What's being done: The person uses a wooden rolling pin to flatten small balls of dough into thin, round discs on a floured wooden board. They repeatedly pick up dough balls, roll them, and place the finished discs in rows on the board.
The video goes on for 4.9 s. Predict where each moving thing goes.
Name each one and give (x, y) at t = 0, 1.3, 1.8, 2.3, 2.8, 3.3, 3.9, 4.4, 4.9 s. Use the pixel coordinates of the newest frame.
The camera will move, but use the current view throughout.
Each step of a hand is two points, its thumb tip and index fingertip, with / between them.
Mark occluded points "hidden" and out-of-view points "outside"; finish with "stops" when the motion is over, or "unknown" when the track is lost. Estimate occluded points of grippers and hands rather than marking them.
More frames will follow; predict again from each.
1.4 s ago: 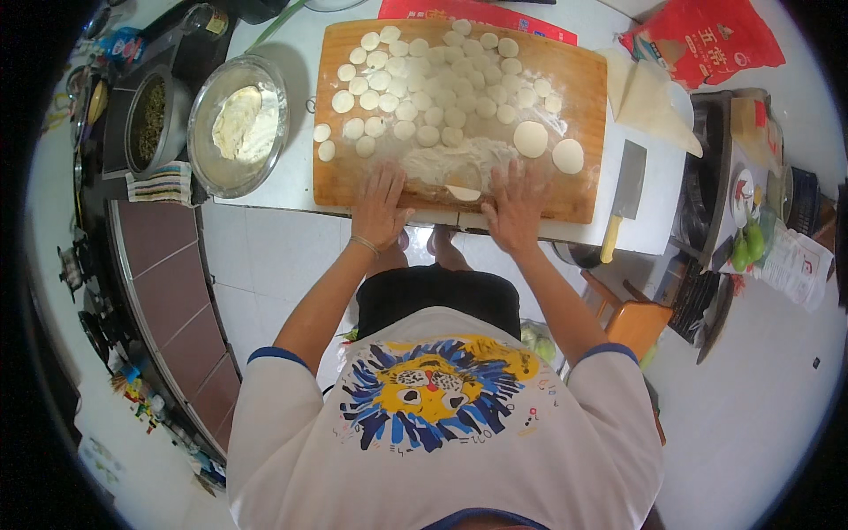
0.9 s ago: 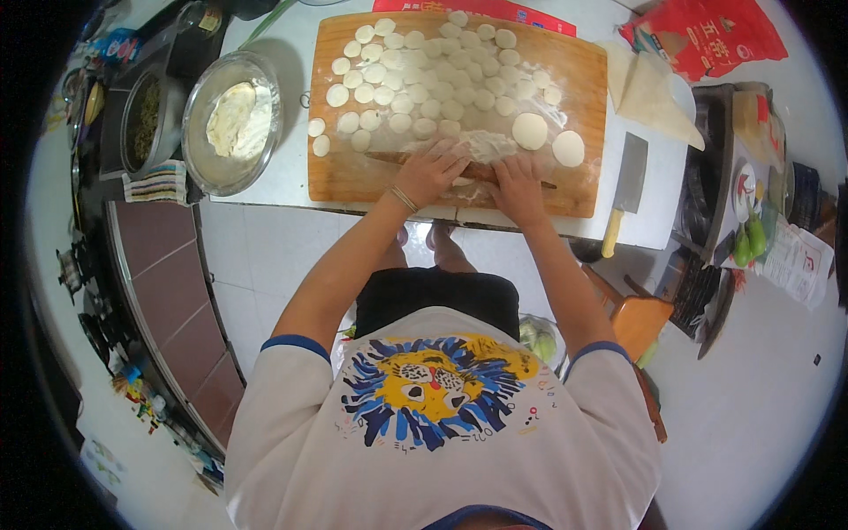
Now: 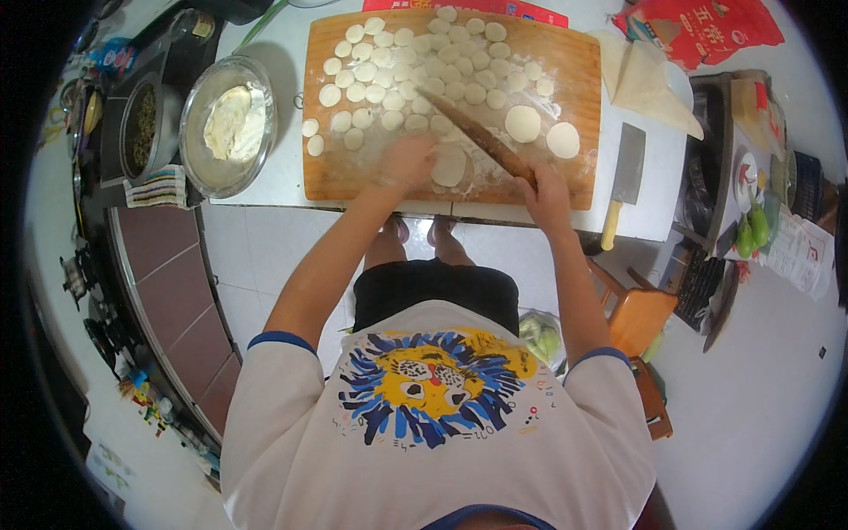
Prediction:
wooden rolling pin: (480, 135) (498, 137) (468, 156) (444, 180) (440, 188) (516, 128) (581, 151) (561, 144) (465, 177)
dough piece: (448, 166) (451, 167) (440, 167) (440, 167) (440, 167) (440, 169) (557, 132) (576, 97) (576, 97)
dough piece: (545, 86) (545, 86) (545, 86) (545, 86) (545, 86) (545, 86) (524, 95) (509, 102) (444, 182)
left hand: (434, 158)/(433, 139) (444, 155)/(446, 148) (419, 188)/(410, 176) (411, 177)/(401, 137) (402, 197)/(392, 166) (435, 163)/(436, 150) (553, 106)/(563, 95) (513, 108)/(513, 103) (406, 173)/(396, 142)
right hand: (517, 180)/(526, 168) (525, 192)/(537, 176) (510, 195)/(516, 176) (480, 178)/(492, 138) (483, 197)/(486, 176) (530, 189)/(547, 177) (568, 210)/(579, 208) (557, 204)/(570, 199) (503, 198)/(511, 181)

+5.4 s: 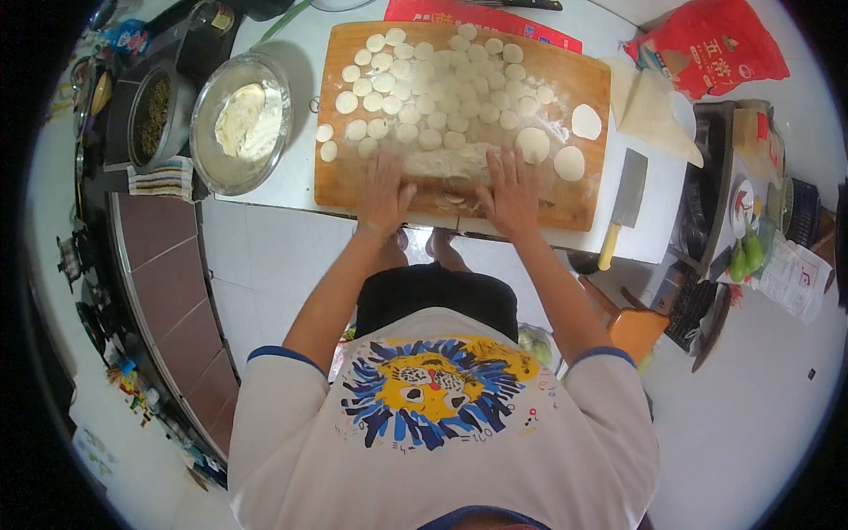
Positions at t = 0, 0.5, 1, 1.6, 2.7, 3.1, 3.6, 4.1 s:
wooden rolling pin: (447, 189) (457, 177) (484, 150) (474, 191) (459, 205) (458, 207) (456, 194) (498, 148)
dough piece: (450, 196) (450, 196) (461, 180) (473, 186) stops
left hand: (414, 188)/(399, 152) (426, 191)/(406, 162) (471, 189)/(471, 160) (428, 211)/(425, 178) (427, 220)/(411, 182) (424, 221)/(407, 183) (417, 209)/(403, 173) (474, 203)/(482, 172)
right hand: (481, 190)/(493, 154) (494, 209)/(503, 190) (514, 206)/(521, 194) (515, 210)/(519, 190) (505, 185)/(510, 152) (508, 181)/(515, 149) (502, 209)/(509, 186) (539, 205)/(549, 192)

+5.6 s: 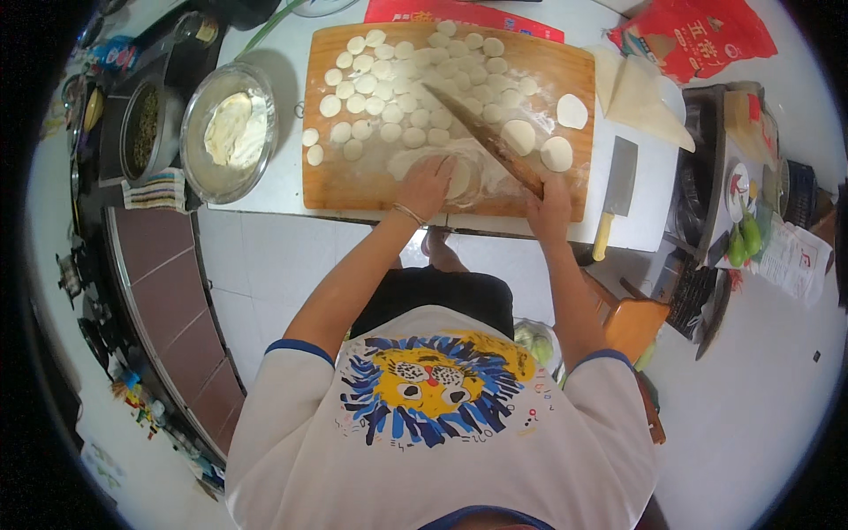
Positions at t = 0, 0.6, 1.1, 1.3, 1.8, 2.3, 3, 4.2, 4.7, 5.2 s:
wooden rolling pin: (486, 138) (548, 152) (553, 153) (541, 145) (459, 190) (440, 171) (453, 148) (435, 188) (442, 171) (474, 146)
dough piece: (457, 176) (518, 130) (555, 78) stops
dough piece: (529, 85) (519, 86) (512, 86) (495, 110) (447, 189) (447, 189) (444, 180) (445, 196) (457, 179) (452, 176)
left hand: (447, 179)/(454, 157) (519, 112)/(521, 107) (517, 88)/(519, 81) (501, 112)/(500, 107) (405, 197)/(395, 166) (404, 178)/(386, 141) (446, 196)/(435, 174) (402, 194)/(390, 156) (450, 183)/(450, 169) (445, 182)/(436, 171)
right hand: (525, 193)/(536, 177) (550, 212)/(563, 208) (551, 214)/(563, 211) (544, 208)/(557, 203) (495, 210)/(504, 191) (475, 171)/(484, 134) (495, 198)/(507, 185) (471, 188)/(485, 155) (484, 193)/(492, 174) (514, 196)/(521, 188)

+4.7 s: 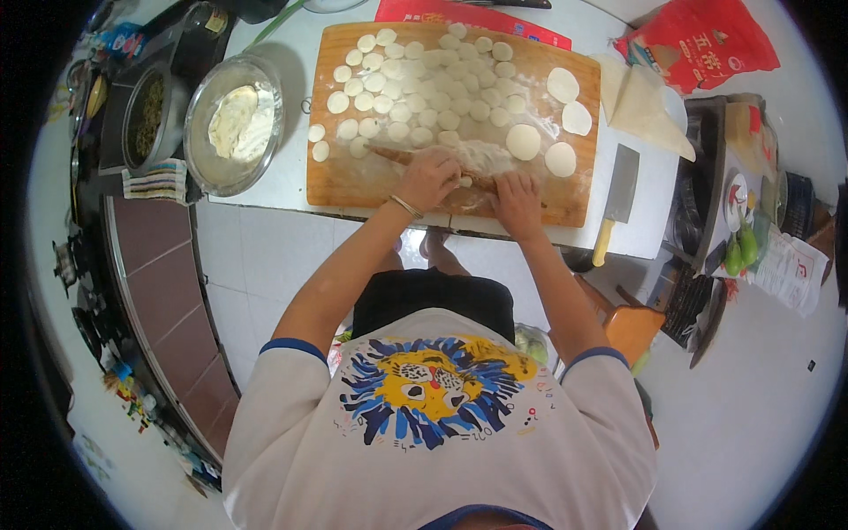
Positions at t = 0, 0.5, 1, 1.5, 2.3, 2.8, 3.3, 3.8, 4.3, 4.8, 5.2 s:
wooden rolling pin: (448, 172) (481, 149) (450, 161) (432, 198) (489, 133) (511, 151) (455, 188) (498, 148) (509, 159) (491, 159) (476, 179)
left hand: (456, 184)/(456, 170) (450, 183)/(442, 172) (408, 172)/(397, 136) (397, 204)/(385, 168) (454, 179)/(455, 163) (472, 194)/(473, 186) (412, 201)/(409, 183) (454, 177)/(447, 165) (463, 185)/(458, 174) (467, 216)/(476, 179) (430, 199)/(420, 159)
right hand: (489, 196)/(497, 177) (518, 199)/(525, 192) (484, 178)/(503, 145) (472, 197)/(481, 162) (516, 193)/(527, 181) (528, 208)/(541, 198) (500, 214)/(509, 197) (522, 203)/(537, 192) (527, 213)/(541, 203) (516, 210)/(532, 197) (509, 213)/(522, 197)

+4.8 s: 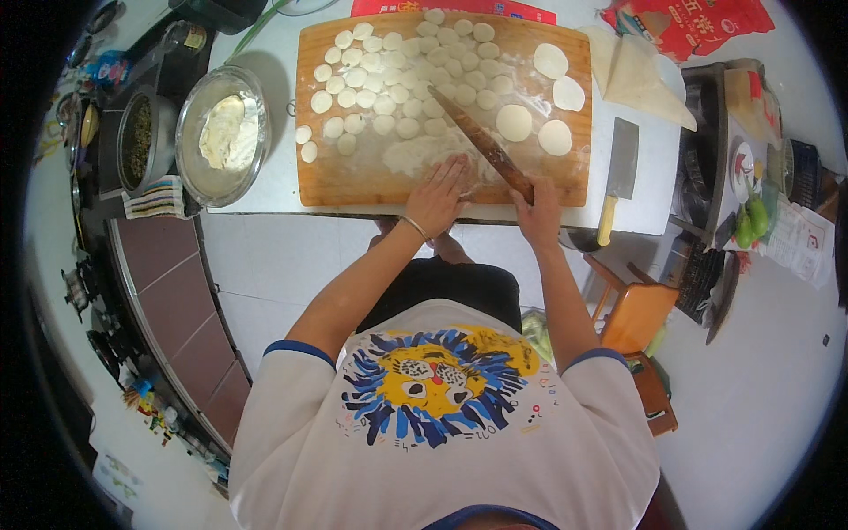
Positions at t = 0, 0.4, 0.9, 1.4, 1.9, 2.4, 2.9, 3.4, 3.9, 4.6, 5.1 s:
wooden rolling pin: (484, 143) (470, 165) (445, 182) (442, 189) (510, 127) (535, 137) (553, 133) (548, 129) (472, 159) (446, 164) (456, 144)
dough piece: (453, 174) (449, 166) (449, 166) (449, 166) (453, 167) (455, 179) (517, 51) (519, 40) stops
dough piece: (502, 85) (502, 85) (502, 85) (502, 85) (502, 85) (502, 85) (502, 85) (496, 87) (453, 179) stops
left hand: (464, 204)/(470, 165) (424, 189)/(409, 150) (411, 186)/(400, 147) (403, 212)/(393, 178) (448, 161)/(446, 150) (452, 167)/(450, 156) (502, 50)/(499, 40) (495, 99)/(495, 94) (434, 178)/(432, 159) (411, 165)/(394, 128) (451, 189)/(438, 164)
right hand: (514, 193)/(529, 179) (507, 197)/(518, 179) (481, 184)/(494, 145) (485, 200)/(483, 174) (531, 188)/(543, 171) (539, 195)/(554, 183) (551, 191)/(567, 181) (548, 188)/(562, 177) (512, 198)/(519, 175) (480, 156)/(488, 118) (498, 191)/(506, 172)

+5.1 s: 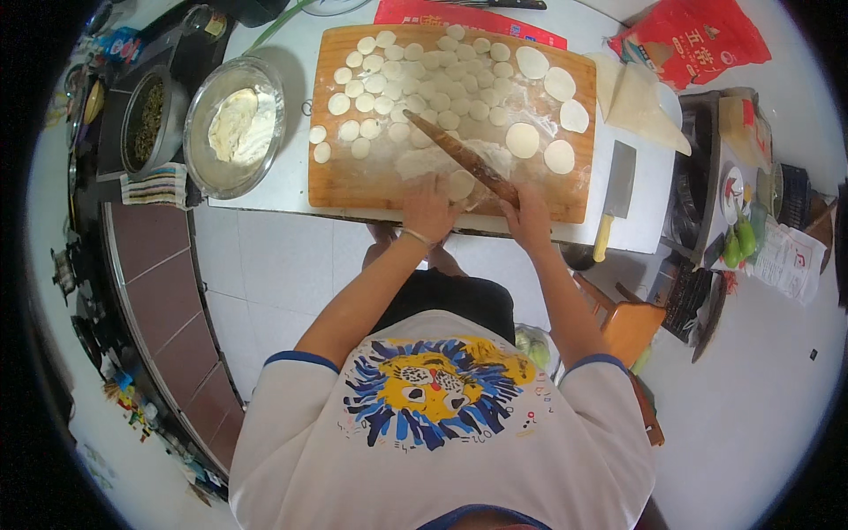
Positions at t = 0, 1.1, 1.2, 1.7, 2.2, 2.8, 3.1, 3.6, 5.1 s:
wooden rolling pin: (464, 156) (448, 201) (450, 184) (458, 177) (452, 169) (479, 162) (447, 176) (453, 168) (455, 170)
dough piece: (457, 185) (459, 193) (459, 193) (466, 178) (476, 192) (452, 181) stops
left hand: (456, 200)/(445, 175) (419, 204)/(407, 165) (418, 186)/(403, 147) (452, 194)/(459, 156) (465, 194)/(466, 189) (421, 169)/(419, 147) (406, 168)/(398, 131) (406, 158)/(390, 123) (420, 169)/(411, 131)
right hand: (502, 204)/(510, 186) (489, 192)/(499, 158) (487, 177)/(496, 144) (493, 198)/(499, 177) (497, 206)/(500, 197) (512, 208)/(521, 193) (479, 185)/(491, 166) (484, 191)/(491, 170) (489, 174)/(504, 144)

